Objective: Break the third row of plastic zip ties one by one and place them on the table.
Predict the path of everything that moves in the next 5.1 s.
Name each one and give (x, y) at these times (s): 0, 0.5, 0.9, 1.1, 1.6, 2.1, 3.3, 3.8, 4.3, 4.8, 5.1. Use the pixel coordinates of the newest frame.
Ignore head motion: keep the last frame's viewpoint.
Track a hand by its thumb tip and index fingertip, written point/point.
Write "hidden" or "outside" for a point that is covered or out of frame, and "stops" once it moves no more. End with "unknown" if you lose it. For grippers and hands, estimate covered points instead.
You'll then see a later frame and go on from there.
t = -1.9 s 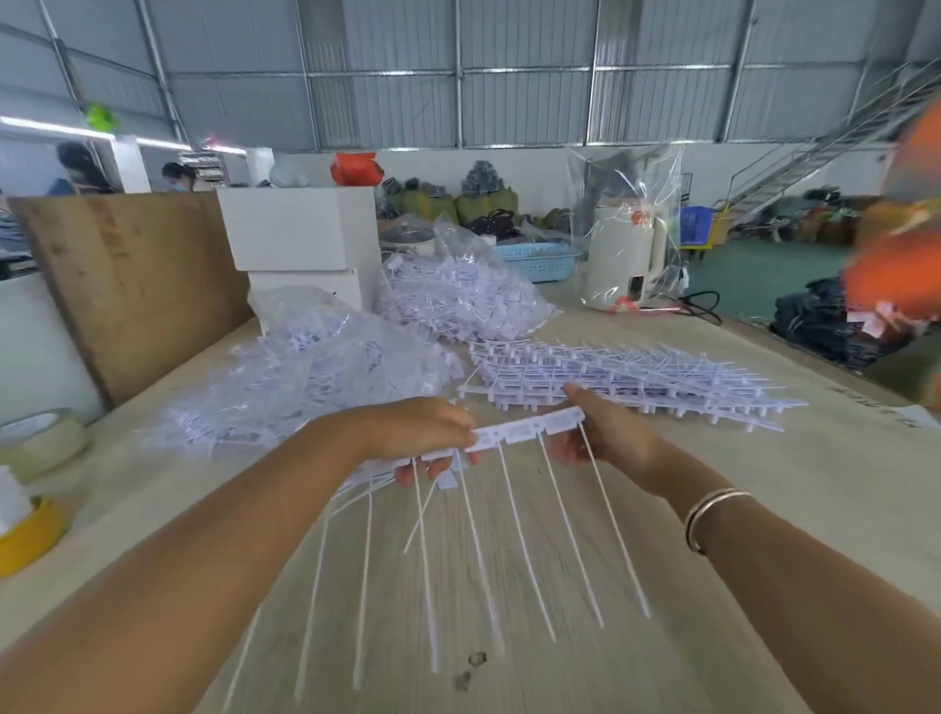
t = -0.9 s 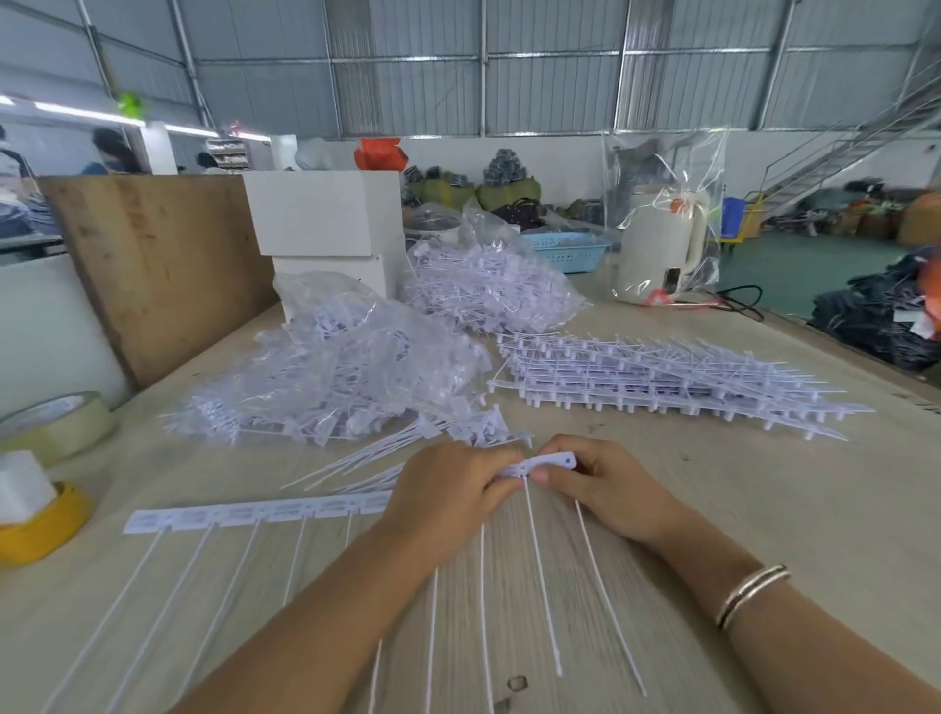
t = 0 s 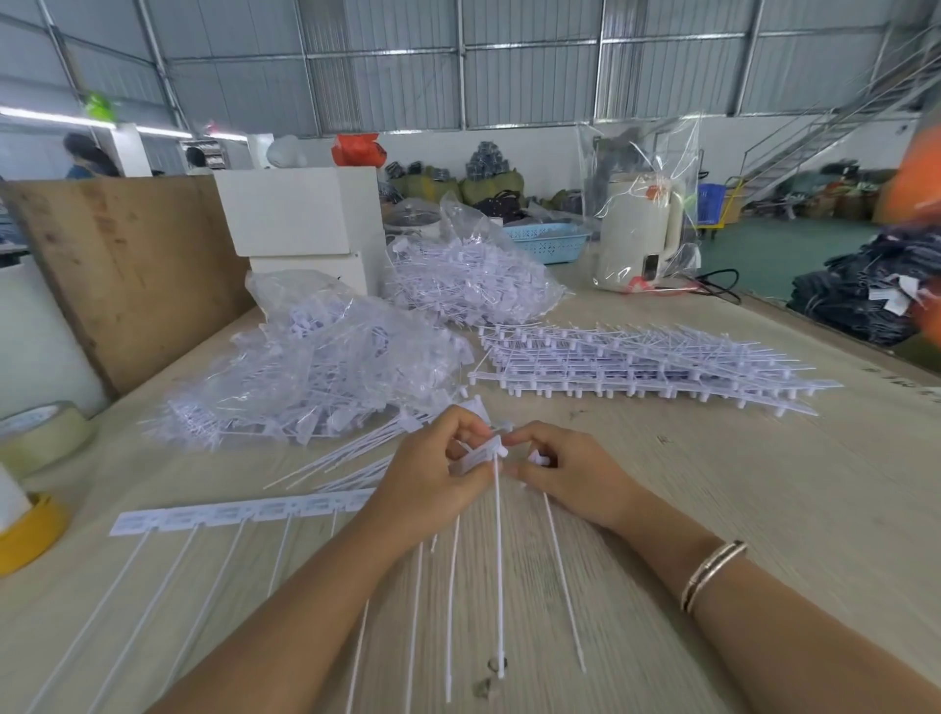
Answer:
row of white plastic zip ties: (316, 509) (322, 505) (328, 505) (328, 504) (333, 506) (332, 505) (319, 500) (354, 499) (347, 501) (339, 506) (337, 500)
white plastic zip tie: (556, 537) (557, 567) (557, 567) (557, 567) (557, 567) (557, 567) (557, 567) hidden hidden hidden hidden
white plastic zip tie: hidden hidden hidden hidden (561, 547) (563, 548) (565, 522) (561, 531) (561, 531) hidden hidden
left hand: (500, 461)/(502, 441) (516, 469)/(500, 456) (484, 475)/(482, 452) (491, 469)/(482, 456) (481, 468)/(489, 460) (487, 468)/(496, 461) (498, 458)/(455, 475) (505, 476)/(506, 431) (489, 471)/(484, 456) (492, 469)/(486, 468) (486, 471)/(485, 454)
right hand: (503, 464)/(496, 443) (484, 449)/(495, 472) (492, 446)/(505, 466) (487, 463)/(488, 467) (492, 459)/(485, 457) (490, 455)/(486, 460) (505, 474)/(492, 462) (498, 457)/(498, 471) (488, 471)/(489, 473) (503, 456)/(493, 455) (516, 458)/(518, 454)

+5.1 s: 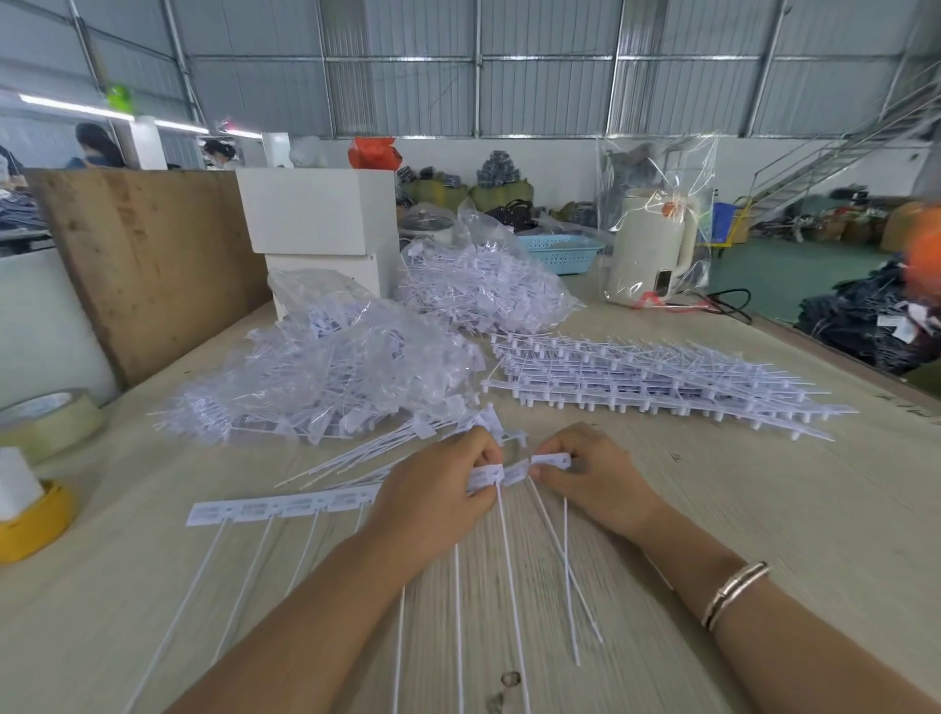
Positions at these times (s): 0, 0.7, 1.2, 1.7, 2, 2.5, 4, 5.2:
row of white plastic zip ties: (350, 502) (349, 496) (379, 489) (379, 486) (376, 490) (372, 489) (375, 488) (367, 486)
white plastic zip tie: hidden hidden hidden hidden (569, 552) (555, 531) (560, 563) hidden
left hand: (500, 480)/(499, 463) (501, 468)/(481, 467) (495, 471)/(495, 460) (499, 459)/(499, 442) (498, 462)/(507, 446) (499, 467)/(506, 449) (494, 472)/(509, 433) (506, 469)/(507, 465)
right hand: (529, 469)/(530, 464) (527, 448)/(528, 414) (487, 471)/(482, 475) (509, 459)/(497, 461) (514, 457)/(503, 453) (523, 435)/(521, 443) (524, 446)/(524, 480) (508, 458)/(499, 465)

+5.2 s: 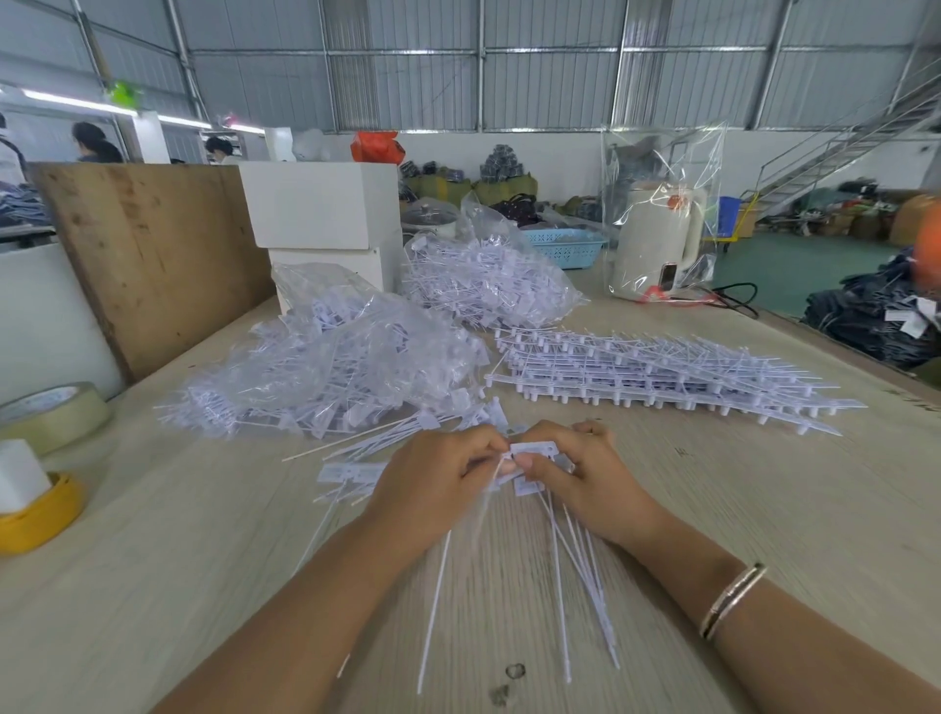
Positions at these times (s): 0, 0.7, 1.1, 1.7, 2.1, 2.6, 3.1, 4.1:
row of white plastic zip ties: (375, 477) (381, 482) (379, 476) (391, 468) (437, 474) (482, 456) (432, 473) (427, 482)
white plastic zip tie: (556, 548) (562, 520) (553, 550) (547, 566) (547, 566) hidden hidden hidden
white plastic zip tie: hidden hidden hidden hidden hidden (577, 548) (574, 540) (547, 555)
left hand: (512, 461)/(514, 457) (514, 450)/(505, 441) (501, 457)/(498, 436) (509, 451)/(509, 428) (506, 461)/(513, 435) (513, 457)/(515, 437) (516, 449)/(520, 447) (507, 469)/(499, 447)
right hand: (515, 450)/(506, 457) (544, 423)/(543, 436) (520, 469)/(512, 442) (522, 438)/(520, 455) (515, 446)/(512, 454) (514, 447)/(505, 446) (524, 443)/(508, 438) (500, 446)/(501, 461)

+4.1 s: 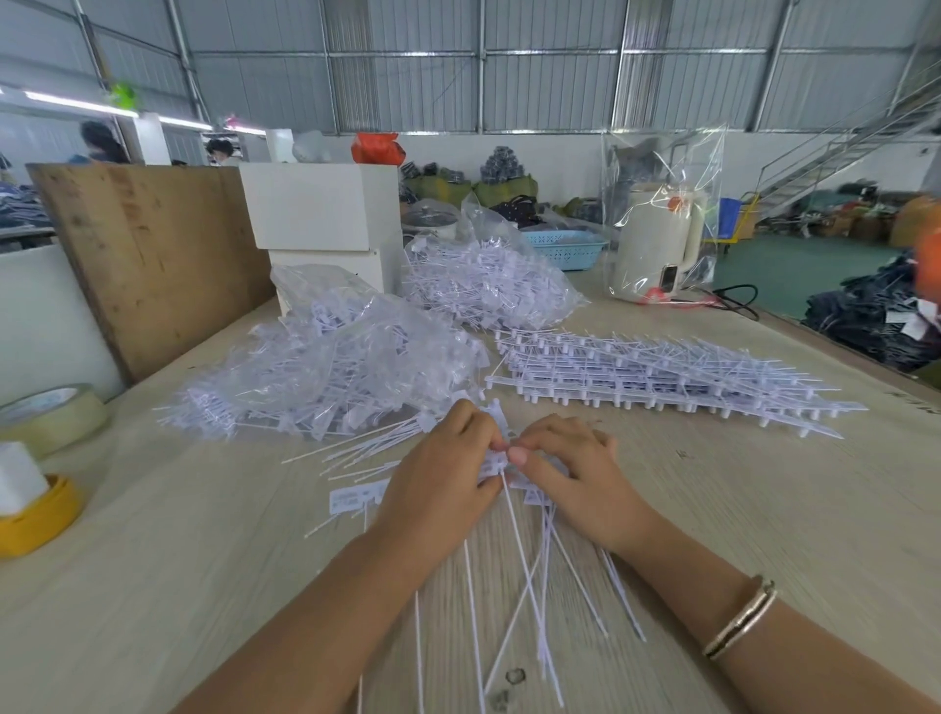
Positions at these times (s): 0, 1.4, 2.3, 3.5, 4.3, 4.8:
row of white plastic zip ties: (426, 483) (490, 461) (485, 449) (506, 459) (492, 465) (488, 445)
white plastic zip tie: hidden hidden hidden hidden (571, 551) (577, 527)
left hand: (507, 470)/(499, 448) (507, 460)/(505, 441) (507, 450)/(506, 442) (496, 468)/(517, 440) (503, 465)/(511, 451) (509, 444)/(517, 446)
right hand: (500, 448)/(501, 462) (517, 451)/(509, 449) (521, 440)/(524, 444) (532, 441)/(531, 464) (509, 458)/(503, 460) (534, 423)/(525, 437)

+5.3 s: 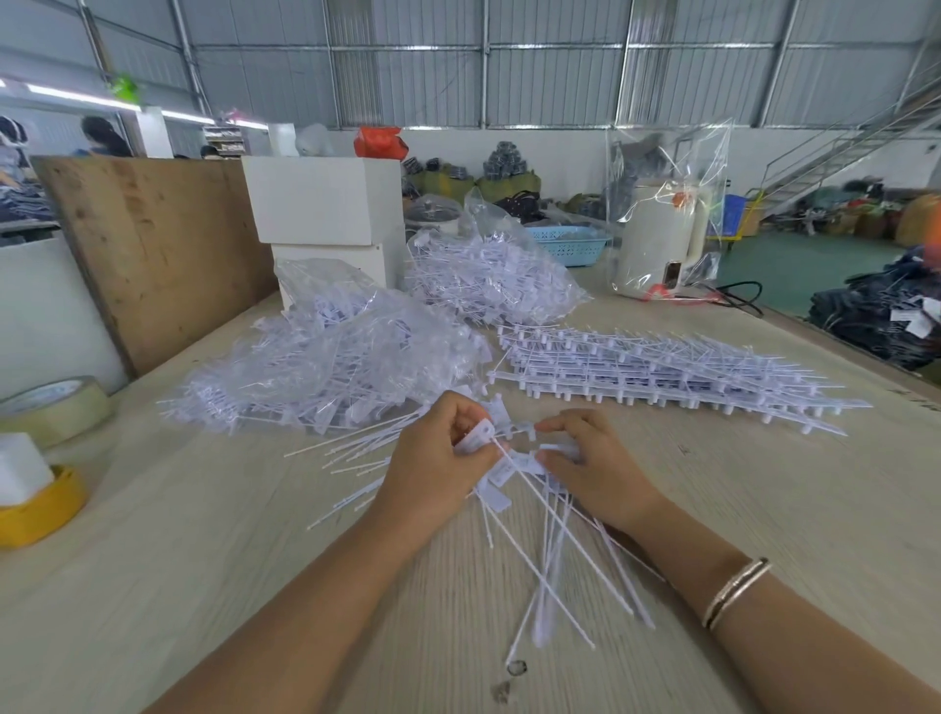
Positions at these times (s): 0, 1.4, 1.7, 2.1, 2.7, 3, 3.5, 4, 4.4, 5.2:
row of white plastic zip ties: (476, 440) (511, 453) (510, 448) (510, 444) hidden hidden hidden hidden hidden hidden
white plastic zip tie: hidden (572, 548) (576, 548) (582, 546) (584, 522) (569, 548) hidden hidden hidden hidden
bunch of loose white zip ties: hidden hidden hidden hidden (543, 500) (543, 500) (540, 500) (479, 471) (444, 453) (435, 441)
left hand: (498, 444)/(491, 429) (512, 455)/(518, 430) (507, 453)/(520, 430) (512, 440)/(527, 436) (491, 446)/(510, 425) (473, 443)/(504, 414) (480, 451)/(432, 476) (482, 492)/(472, 453) (443, 449)/(445, 395) (461, 462)/(466, 453)
right hand: (536, 451)/(531, 431) (512, 445)/(507, 450) (514, 440)/(512, 450) (516, 431)/(513, 443) (541, 426)/(545, 436) (526, 425)/(530, 419) (561, 471)/(550, 434) (531, 465)/(522, 415) (561, 435)/(538, 417) (478, 492)/(473, 464)

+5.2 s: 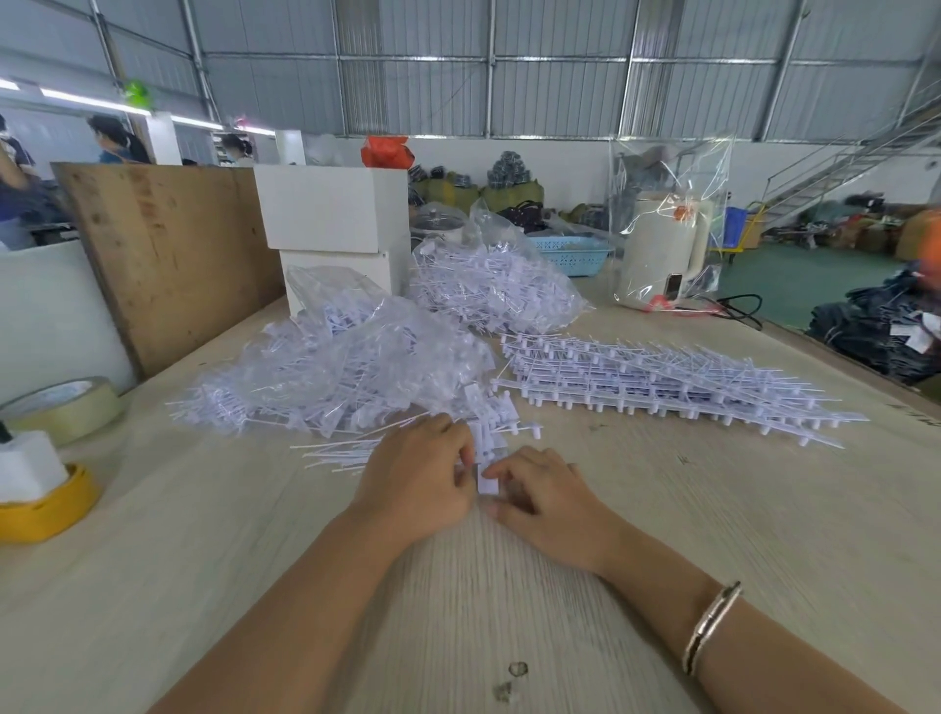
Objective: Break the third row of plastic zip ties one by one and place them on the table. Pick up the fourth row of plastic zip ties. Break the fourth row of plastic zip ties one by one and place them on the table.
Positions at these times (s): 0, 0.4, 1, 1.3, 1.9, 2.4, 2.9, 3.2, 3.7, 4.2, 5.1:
row of white plastic zip ties: hidden hidden (671, 393) (676, 398) (682, 408) (561, 482) (436, 456) (408, 504) (336, 545) (317, 539) (312, 509)
white plastic zip tie: hidden hidden hidden hidden hidden hidden hidden hidden hidden (607, 527) (576, 535)
left hand: (465, 467)/(470, 459) (473, 462)/(472, 463) (492, 469)/(492, 474) (574, 427)/(587, 440) (590, 368)/(603, 381) (510, 359)/(536, 375) (522, 401)/(504, 441) (520, 449)/(496, 454) (531, 476)/(511, 451) (525, 452)/(518, 453) (500, 467)/(480, 439)
right hand: (481, 496)/(476, 469) (559, 431)/(538, 411) (603, 374)/(590, 353) (605, 385)/(586, 371) (602, 377)/(591, 392) (625, 361)/(624, 385) (638, 352)/(622, 366) (552, 418)/(573, 452) (529, 455)/(542, 470) (535, 445)/(530, 450) (529, 442)/(526, 440)

